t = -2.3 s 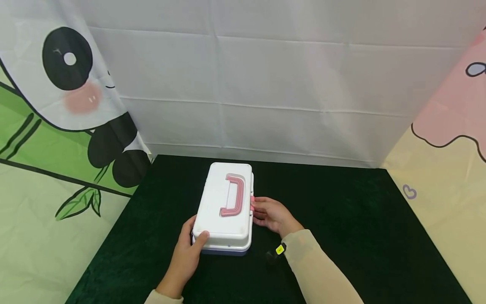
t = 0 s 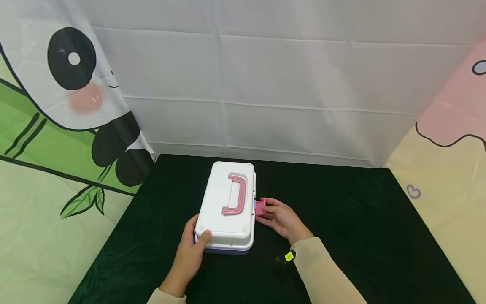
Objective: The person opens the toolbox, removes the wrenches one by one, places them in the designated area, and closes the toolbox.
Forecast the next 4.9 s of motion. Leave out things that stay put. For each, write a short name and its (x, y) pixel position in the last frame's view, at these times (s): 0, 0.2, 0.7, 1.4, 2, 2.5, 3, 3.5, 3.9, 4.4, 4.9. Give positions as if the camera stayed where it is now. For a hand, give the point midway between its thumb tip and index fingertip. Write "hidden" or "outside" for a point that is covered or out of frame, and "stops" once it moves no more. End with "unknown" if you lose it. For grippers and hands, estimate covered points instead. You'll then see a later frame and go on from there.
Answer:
right hand: (255, 200) (257, 201) (256, 207) (248, 209) (245, 219) (244, 228) stops

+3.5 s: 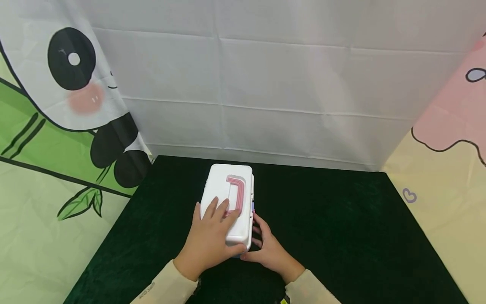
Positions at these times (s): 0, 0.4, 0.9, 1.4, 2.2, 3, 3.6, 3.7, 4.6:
white and purple toolbox with pink handle: (225, 209) (224, 209) (225, 210) (226, 208) (225, 207) (225, 207) (219, 206) (219, 206) (207, 206)
left hand: (237, 226) (238, 225) (238, 224) (237, 221) (223, 211) (203, 205) (178, 199) (177, 199) (144, 202)

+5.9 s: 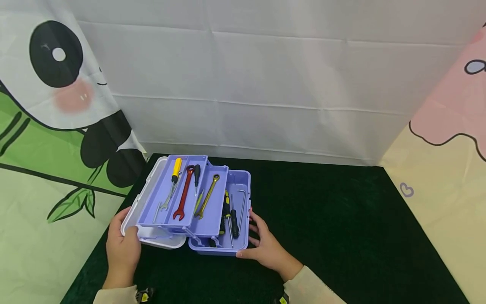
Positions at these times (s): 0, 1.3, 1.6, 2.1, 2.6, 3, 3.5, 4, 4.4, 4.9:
yellow combination wrench: (208, 196) (208, 196) (208, 196) (208, 196) (208, 196) (208, 196) (208, 196) (185, 210) (189, 213) (192, 218)
left hand: (124, 214) (145, 223) (148, 222) stops
right hand: (237, 228) (236, 228) (235, 228) (239, 209) (213, 202) (196, 199) (193, 201) (193, 206) (192, 208) (197, 214)

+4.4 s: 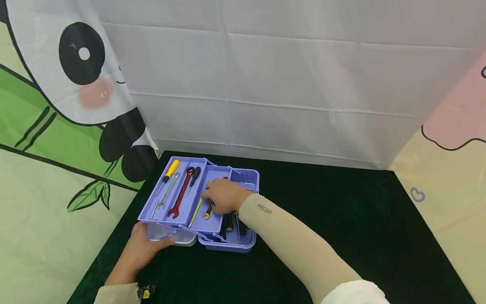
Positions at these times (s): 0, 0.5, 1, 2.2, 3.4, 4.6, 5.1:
yellow combination wrench: (214, 200) (217, 205) (217, 205) (217, 202) (243, 207) (279, 218) (276, 222)
right hand: (203, 204) (208, 210) (210, 209) (209, 206) (233, 209) (271, 209) (269, 214)

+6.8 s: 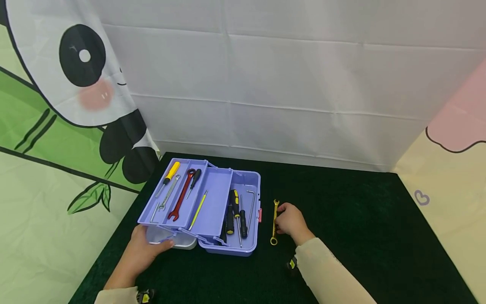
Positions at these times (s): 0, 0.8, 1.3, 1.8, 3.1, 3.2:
right hand: (270, 215) (250, 198) (225, 187) (190, 187) (173, 212) (173, 213)

